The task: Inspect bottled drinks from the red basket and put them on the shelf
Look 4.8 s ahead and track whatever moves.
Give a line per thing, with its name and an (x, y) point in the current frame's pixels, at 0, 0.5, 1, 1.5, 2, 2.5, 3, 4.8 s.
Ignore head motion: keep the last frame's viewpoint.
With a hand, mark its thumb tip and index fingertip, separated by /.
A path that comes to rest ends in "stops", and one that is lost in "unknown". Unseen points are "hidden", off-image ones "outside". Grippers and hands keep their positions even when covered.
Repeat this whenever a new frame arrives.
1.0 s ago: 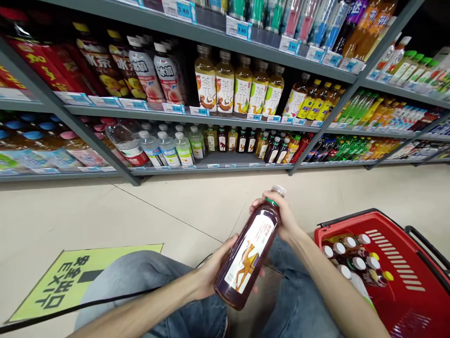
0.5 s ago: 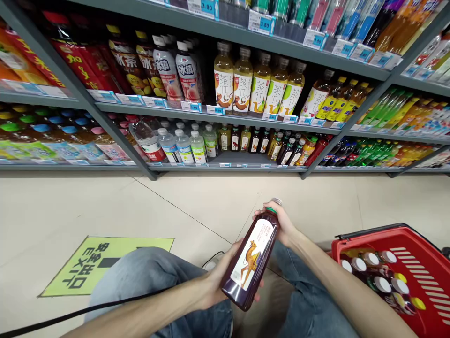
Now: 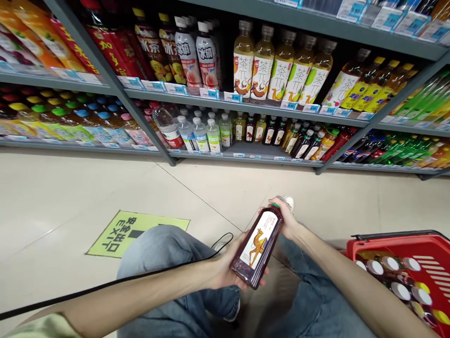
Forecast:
left hand: (251, 229)/(269, 261) (257, 229)/(273, 259) (260, 231)/(273, 259) (261, 231)/(274, 259) (259, 230)/(273, 258) (260, 231)/(273, 259) (255, 235)/(272, 260) (250, 238)/(259, 256)
right hand: (269, 200)/(271, 207) (275, 199)/(276, 204) (275, 197)/(278, 202) (275, 197)/(278, 202) (274, 198)/(278, 202) (274, 197)/(278, 201) (272, 200)/(274, 202) (265, 203)/(265, 209)

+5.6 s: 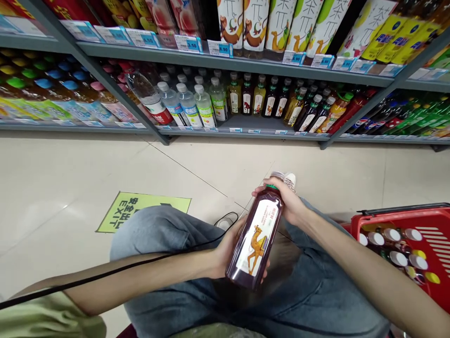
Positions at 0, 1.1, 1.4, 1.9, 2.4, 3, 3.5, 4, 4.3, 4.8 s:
dark tea bottle with camel label: (257, 235) (260, 230) (259, 229) (263, 233) (263, 234) (263, 247) (261, 236) stops
left hand: (249, 215)/(270, 248) (249, 215)/(266, 236) (249, 215)/(268, 233) (268, 249)/(269, 237) (267, 254)/(269, 238) (264, 284)/(274, 259) (261, 262)/(266, 241) (249, 258)/(257, 243) (249, 254)/(256, 245) (248, 254)/(258, 243)
right hand: (262, 182)/(261, 188) (262, 187)/(265, 190) (266, 182)/(266, 186) (258, 190)/(260, 196) (258, 187)/(261, 193) (257, 200)/(261, 199) stops

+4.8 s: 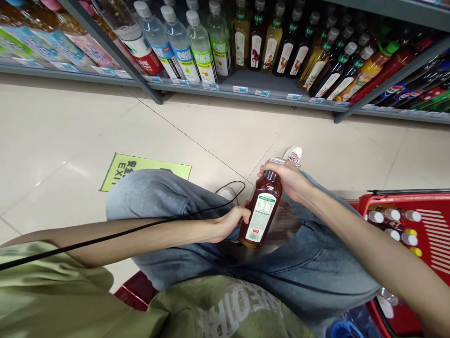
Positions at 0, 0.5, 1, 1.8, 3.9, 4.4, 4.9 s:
dark tea bottle with camel label: (262, 206) (262, 207) (261, 208) (262, 208) (264, 212) (263, 213) (250, 217)
right hand: (260, 168)/(265, 169) (260, 170)/(264, 168) (260, 170)/(263, 169) (259, 169)/(263, 170) (271, 169)/(269, 162) (271, 165)/(269, 155) (260, 160)/(261, 150)

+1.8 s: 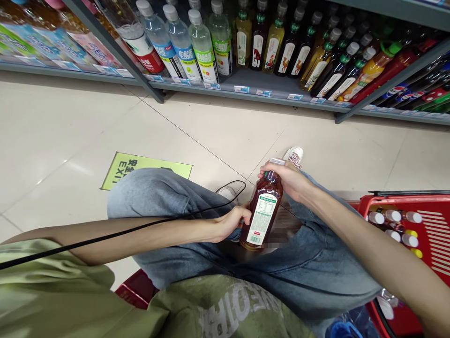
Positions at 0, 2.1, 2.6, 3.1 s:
dark tea bottle with camel label: (263, 207) (265, 212) (264, 213) (251, 216)
right hand: (261, 169)/(264, 169) (272, 169)/(270, 162) (273, 165)/(271, 155) (262, 159)/(263, 150)

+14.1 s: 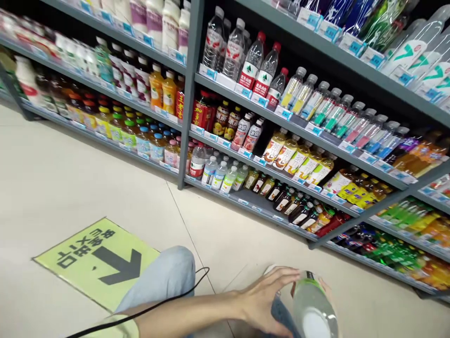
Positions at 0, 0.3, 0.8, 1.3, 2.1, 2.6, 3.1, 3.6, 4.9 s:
clear drink bottle with green and white label: (311, 308) (269, 281) (254, 279) (247, 268) (254, 289) (246, 293) (248, 289) stops
left hand: outside/(299, 277) (269, 319)/(280, 274) (255, 249)/(272, 266) (243, 230)/(263, 245) (250, 242)/(266, 262) (245, 249)/(259, 263) (244, 248)/(259, 258) (244, 253)/(258, 260) (246, 249)/(260, 260)
right hand: (309, 266)/(296, 265) (276, 279)/(263, 283) (261, 304)/(237, 317) (257, 308)/outside (239, 327)/(239, 320) outside/(242, 322) outside/(239, 323) outside outside/(239, 334)

